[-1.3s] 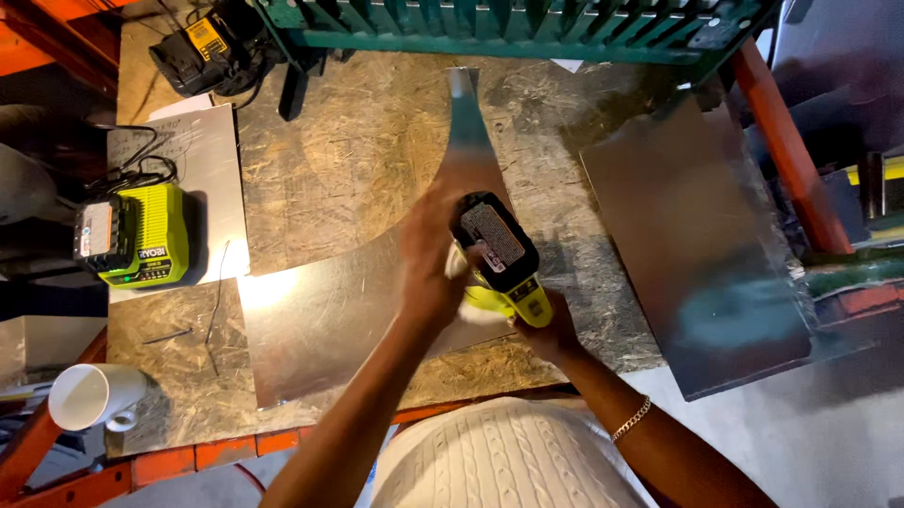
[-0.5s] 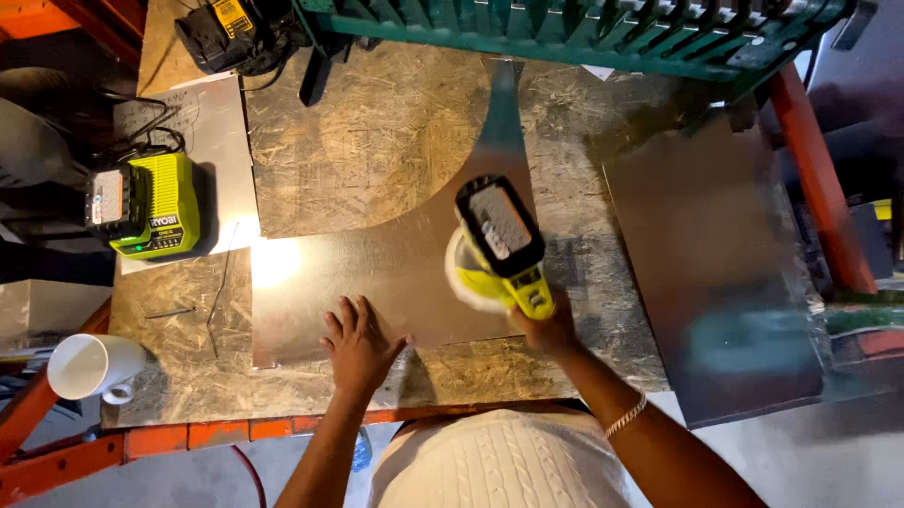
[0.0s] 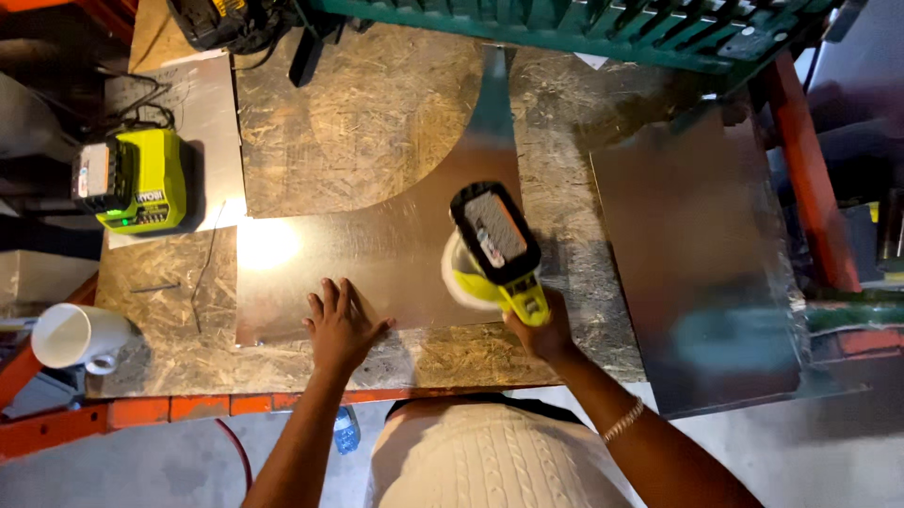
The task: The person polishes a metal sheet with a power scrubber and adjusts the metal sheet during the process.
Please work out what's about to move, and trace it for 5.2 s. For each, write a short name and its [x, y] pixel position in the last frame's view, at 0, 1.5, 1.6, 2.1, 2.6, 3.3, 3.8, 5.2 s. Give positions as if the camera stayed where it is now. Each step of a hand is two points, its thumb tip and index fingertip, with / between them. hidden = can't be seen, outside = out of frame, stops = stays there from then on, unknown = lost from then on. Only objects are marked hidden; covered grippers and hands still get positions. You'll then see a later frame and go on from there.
lime green cordless power scrubber: [496, 254] [529, 281] [532, 266] [481, 295] [496, 253] [449, 287] [474, 246] [487, 163]
left hand: [392, 324]/[343, 277] [320, 332]/[297, 289] [323, 335]/[299, 288] [312, 334]/[296, 289] stops
right hand: [509, 316]/[512, 310] [519, 340]/[526, 345] [515, 326]/[525, 325] [496, 354]/[500, 340] [504, 312]/[515, 311] [462, 345]/[469, 333] [477, 305]/[481, 296] [490, 222]/[498, 219]

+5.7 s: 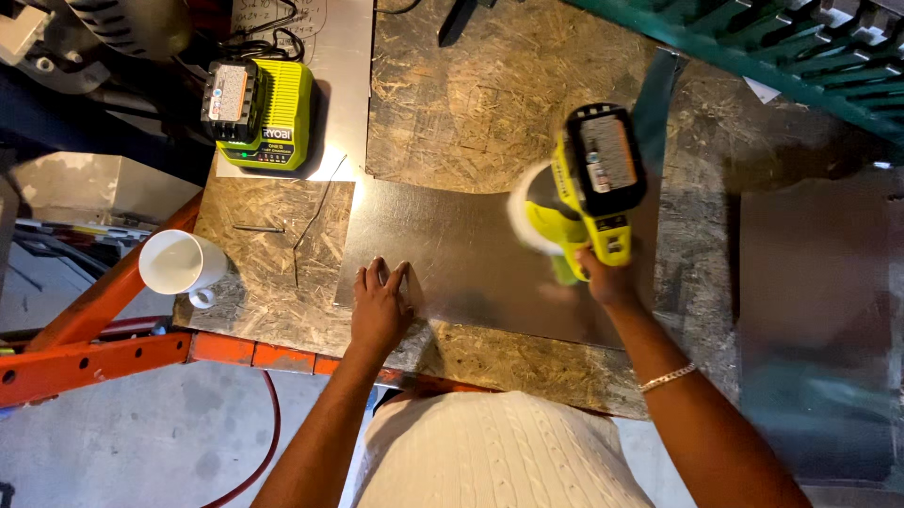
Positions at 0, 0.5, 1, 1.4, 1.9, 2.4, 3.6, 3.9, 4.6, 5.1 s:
lime green cordless power scrubber: [593, 183] [522, 192] [537, 219] [613, 210] [599, 207] [490, 219] [579, 249] [522, 242] [547, 255] [606, 280]
right hand: [580, 246]/[590, 245] [522, 256]/[533, 255] [529, 282]/[555, 272] [599, 268]/[610, 266] [582, 269]/[590, 269] [496, 282]/[508, 277] [569, 307]/[584, 305] [514, 304]/[539, 292] [547, 316]/[561, 309] [591, 337]/[603, 333]

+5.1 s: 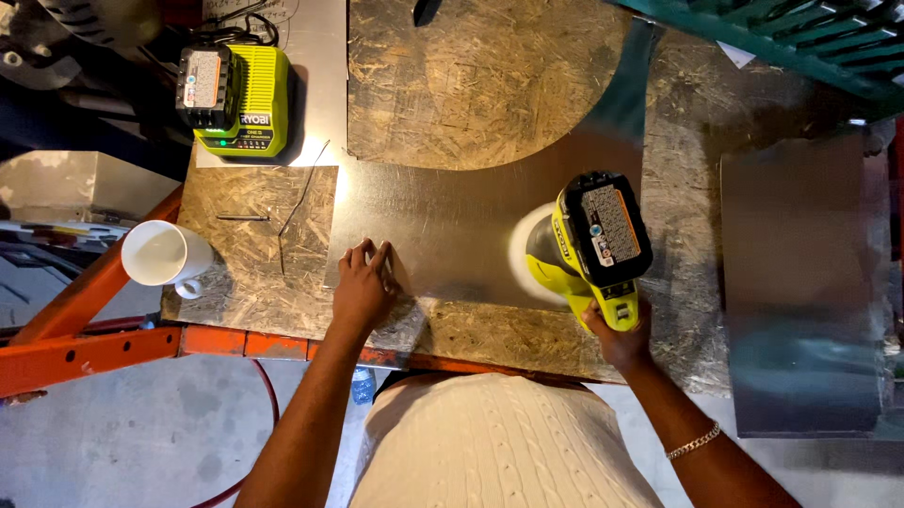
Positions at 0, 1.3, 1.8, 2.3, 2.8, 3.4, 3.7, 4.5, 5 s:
lime green cordless power scrubber: [593, 250] [530, 269] [636, 269] [548, 274] [446, 261] [445, 177] [415, 173] [422, 163] [407, 187]
left hand: [391, 288]/[385, 244] [386, 287]/[388, 244] [381, 288]/[384, 245] [381, 284]/[385, 244] [370, 284]/[366, 234] [371, 293]/[360, 233] [370, 291]/[359, 234] [378, 291]/[357, 232] [377, 296]/[356, 227]
right hand: [581, 307]/[593, 302] [551, 307]/[558, 310] [619, 331]/[628, 329] [549, 333]/[574, 318] [477, 316]/[482, 306] [459, 236]/[472, 239] [440, 233]/[455, 237] [444, 228]/[453, 230] [438, 247]/[447, 246]

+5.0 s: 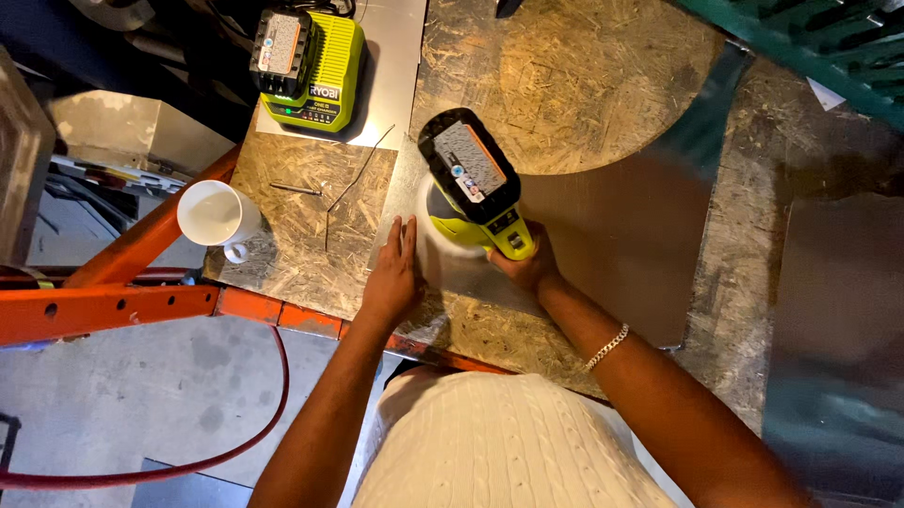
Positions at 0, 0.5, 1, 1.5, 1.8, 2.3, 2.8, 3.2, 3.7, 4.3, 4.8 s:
lime green cordless power scrubber: [470, 186] [469, 171] [496, 169] [451, 187] [478, 195] [462, 171] [438, 227] [474, 229] [420, 249] [455, 236] [418, 260]
left hand: [419, 290]/[410, 218] [419, 286]/[404, 216] [418, 285]/[405, 219] [402, 277]/[385, 215] [399, 276]/[384, 214] [391, 274]/[377, 215] [384, 211]/[367, 161] [495, 225]/[498, 176] [443, 223]/[416, 210] [498, 214]/[462, 193] [455, 239]/[420, 221]
right hand: [491, 252]/[501, 252] [484, 235]/[498, 240] [499, 237]/[509, 238] [471, 254]/[484, 250] [496, 242]/[505, 245] [474, 240]/[483, 236] [468, 271]/[475, 273] [494, 286]/[493, 290] [456, 303]/[454, 292] [488, 287]/[487, 287] [466, 306]/[457, 298]

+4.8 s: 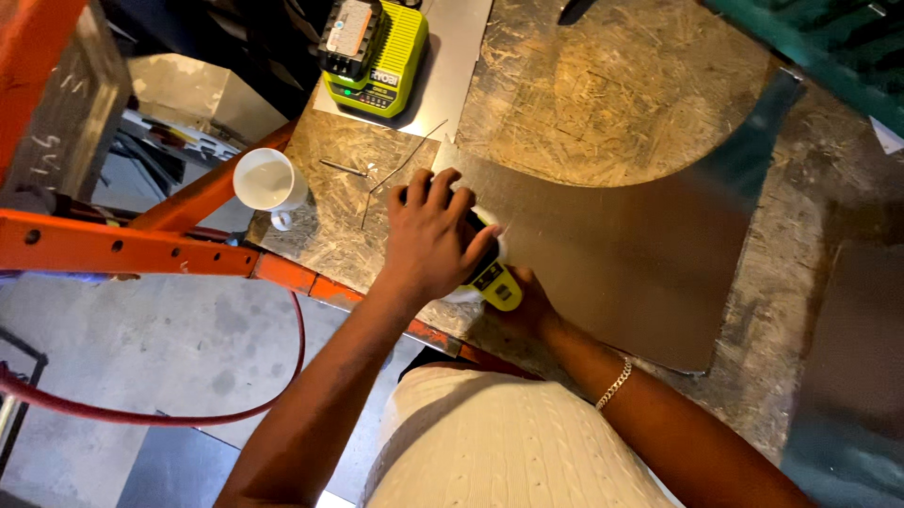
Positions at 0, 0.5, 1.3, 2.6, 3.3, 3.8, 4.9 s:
lime green cordless power scrubber: [456, 247] [425, 229] [436, 235] [461, 158] [447, 175] [465, 169] [549, 201]
left hand: [499, 229]/[467, 207] [457, 205]/[425, 189] [474, 216]/[442, 198] [497, 126]/[467, 111] [479, 144]/[446, 130] [500, 138]/[470, 122] [603, 182]/[574, 158]
right hand: [494, 301]/[487, 292] [465, 285]/[463, 278] [473, 291]/[473, 288] [477, 220]/[480, 215] [470, 233]/[472, 227] [486, 231]/[486, 224] [554, 264]/[550, 259]

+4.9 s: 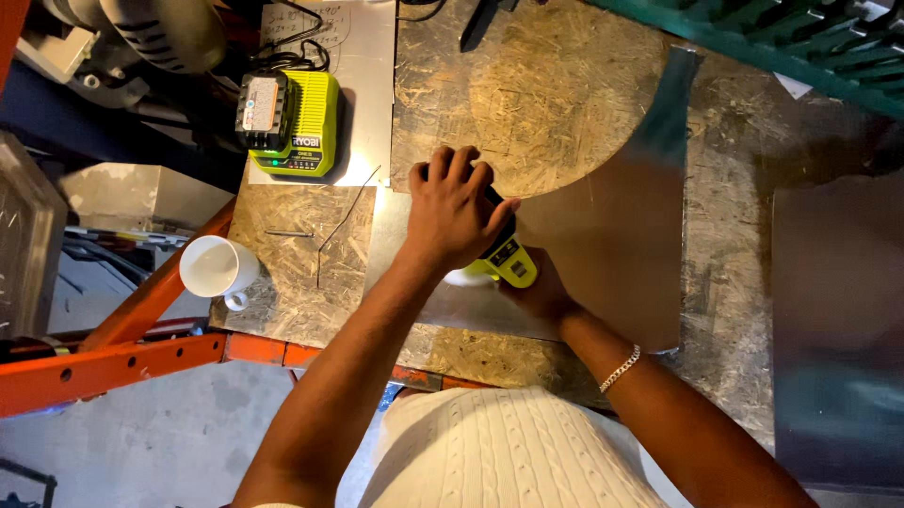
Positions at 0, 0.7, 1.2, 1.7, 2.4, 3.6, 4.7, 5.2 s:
lime green cordless power scrubber: [479, 226] [392, 252] [488, 244] [510, 264] [380, 280] [449, 283] [503, 301] [583, 321]
left hand: [515, 202]/[484, 185] [413, 224]/[383, 213] [522, 226]/[491, 208] [551, 248]/[517, 227] [398, 256]/[365, 245] [482, 261]/[450, 244] [542, 286]/[506, 265] [642, 316]/[610, 284]
right hand: [505, 281]/[499, 278] [438, 295]/[434, 286] [514, 296]/[506, 295] [527, 317]/[524, 312] [429, 323]/[423, 314] [484, 328]/[482, 327] [520, 348]/[522, 347] [571, 371]/[573, 365]

